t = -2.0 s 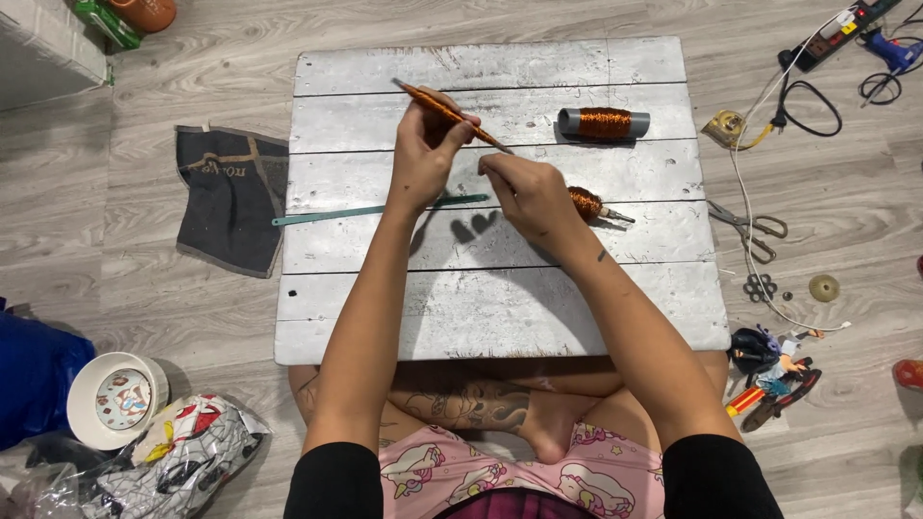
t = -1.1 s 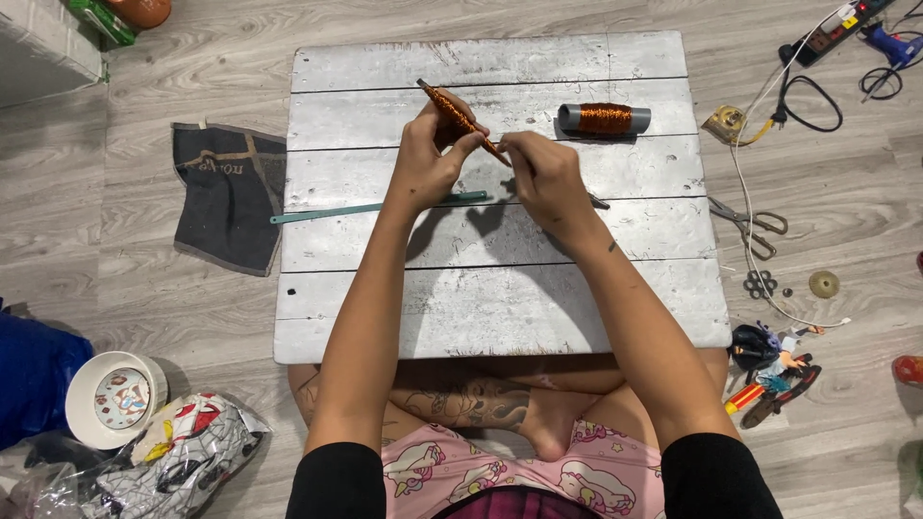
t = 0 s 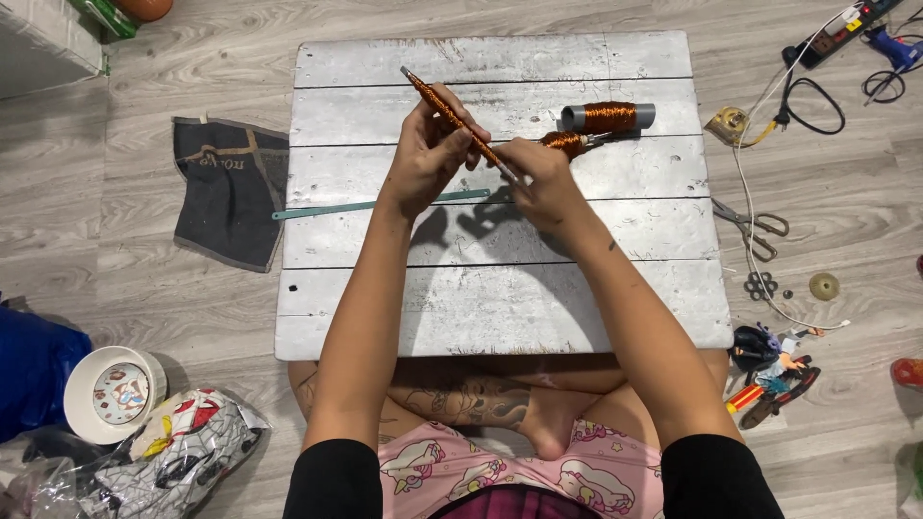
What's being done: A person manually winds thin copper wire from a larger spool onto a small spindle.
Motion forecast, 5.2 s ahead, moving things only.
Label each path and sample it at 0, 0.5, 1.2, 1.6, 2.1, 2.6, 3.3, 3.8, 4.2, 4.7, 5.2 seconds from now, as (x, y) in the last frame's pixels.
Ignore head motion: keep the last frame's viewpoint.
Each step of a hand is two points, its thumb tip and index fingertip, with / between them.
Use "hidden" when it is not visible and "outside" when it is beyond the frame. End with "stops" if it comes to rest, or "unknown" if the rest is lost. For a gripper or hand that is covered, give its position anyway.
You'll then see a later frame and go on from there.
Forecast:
thin spindle wound with copper wire: (461, 125) (459, 117) (431, 100) (466, 121) (429, 96) (468, 142) (470, 132) (437, 103) (472, 134) (460, 124) (448, 113)
bulging copper wire spool with metal tip: (562, 144) (559, 144) (525, 134) (531, 119) (541, 121) stops
left hand: (471, 132)/(463, 118) (483, 122)/(462, 114) (433, 97)/(421, 92) (491, 135)/(473, 120) (441, 92)/(427, 90) (487, 161)/(479, 140) (485, 143)/(476, 132) (453, 106)/(441, 96) (489, 149)/(481, 133) (482, 137)/(468, 123) (466, 118)/(451, 105)
right hand: (508, 166)/(487, 155) (516, 146)/(510, 148) (489, 168)/(479, 166) (529, 143)/(519, 138) (479, 173)/(472, 175) (555, 119)/(535, 126) (546, 129)/(529, 137) (473, 184)/(465, 181) (525, 144)/(512, 150) (520, 151)/(508, 150) (480, 180)/(473, 184)

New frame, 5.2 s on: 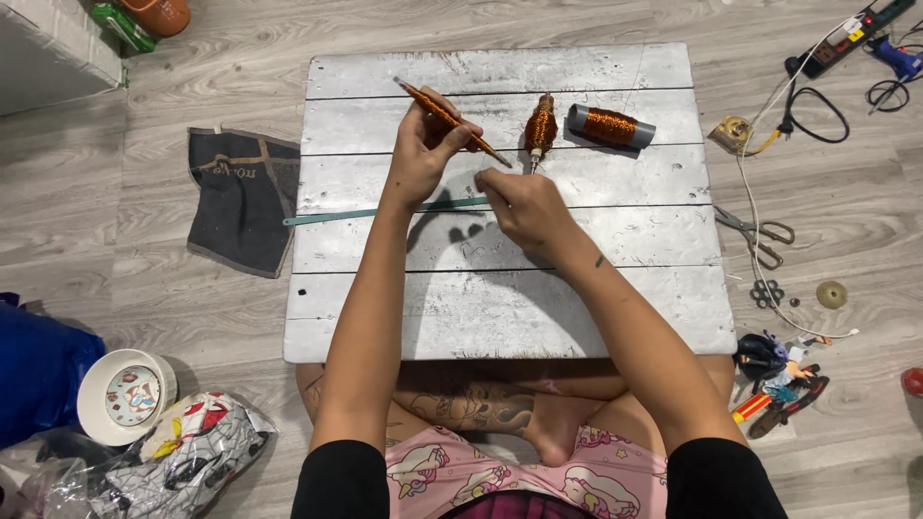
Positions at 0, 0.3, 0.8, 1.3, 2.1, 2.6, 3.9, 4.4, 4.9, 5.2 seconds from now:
thin spindle wound with copper wire: (453, 123) (471, 143) (458, 121) (465, 133) (467, 137) (460, 124) (461, 120) (478, 136) (471, 130) (477, 139)
left hand: (470, 127)/(456, 115) (492, 154)/(477, 140) (485, 134)/(470, 125) (475, 138)/(466, 127) (481, 144)/(468, 131) (488, 132)/(471, 125) (488, 124)/(470, 118) (490, 141)/(479, 131) (496, 138)/(479, 128) (492, 146)/(477, 133)
right hand: (484, 186)/(477, 191) (525, 153)/(514, 158) (495, 175)/(483, 178) (496, 177)/(483, 177) (522, 147)/(508, 157) (504, 165)/(492, 169) (498, 172)/(489, 173) (521, 153)/(506, 157) stops

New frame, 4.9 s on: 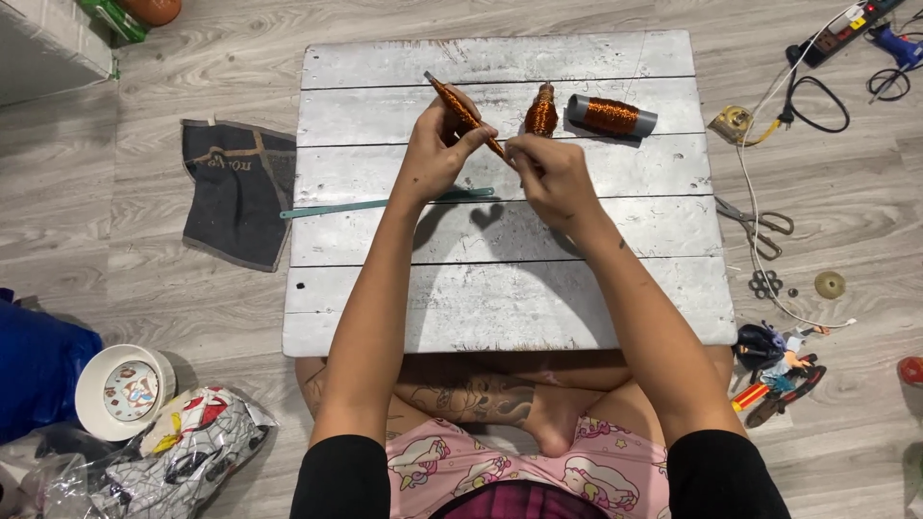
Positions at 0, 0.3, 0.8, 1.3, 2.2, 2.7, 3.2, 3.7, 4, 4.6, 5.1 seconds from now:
left hand: (495, 129)/(477, 118) (490, 136)/(475, 123) (486, 128)/(469, 119) (476, 122)/(467, 112) (469, 111)/(455, 103) (492, 136)/(473, 122) (469, 108)/(456, 102) (487, 137)/(472, 123) (466, 107)/(456, 101) (475, 127)/(464, 115) (484, 117)/(466, 109)
right hand: (513, 152)/(503, 156) (517, 145)/(504, 149) (501, 162)/(493, 166) (486, 173)/(482, 183) (489, 166)/(482, 173) (518, 141)/(507, 149) (485, 168)/(483, 183) (512, 148)/(497, 151) (486, 172)/(481, 178) (505, 157)/(492, 158) (503, 154)/(496, 170)

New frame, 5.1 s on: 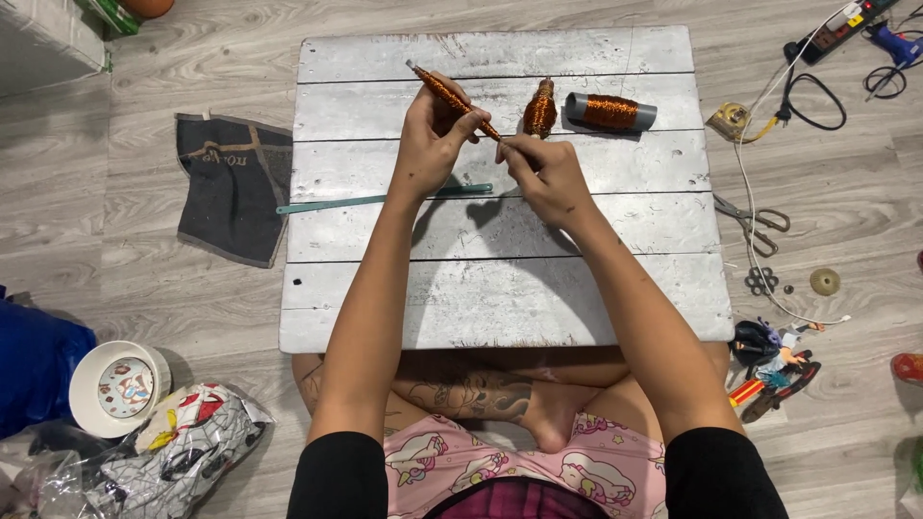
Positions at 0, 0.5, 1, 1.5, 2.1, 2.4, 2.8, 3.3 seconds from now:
thin spindle wound with copper wire: (457, 102) (461, 111) (458, 116) (428, 105) (454, 129) (464, 158) (405, 89) (394, 85)
left hand: (485, 112)/(466, 104) (469, 113)/(460, 100) (480, 130)/(465, 129) (432, 108)/(428, 96) (472, 143)/(446, 117) (481, 176)/(479, 157) (405, 95)/(403, 80) (409, 80)/(386, 79)
right hand: (504, 150)/(496, 165) (494, 158)/(491, 176) (510, 148)/(499, 156) (488, 165)/(483, 184) (549, 120)/(533, 130) (539, 126)/(521, 134) (492, 168)/(487, 177) (482, 180)/(472, 134)

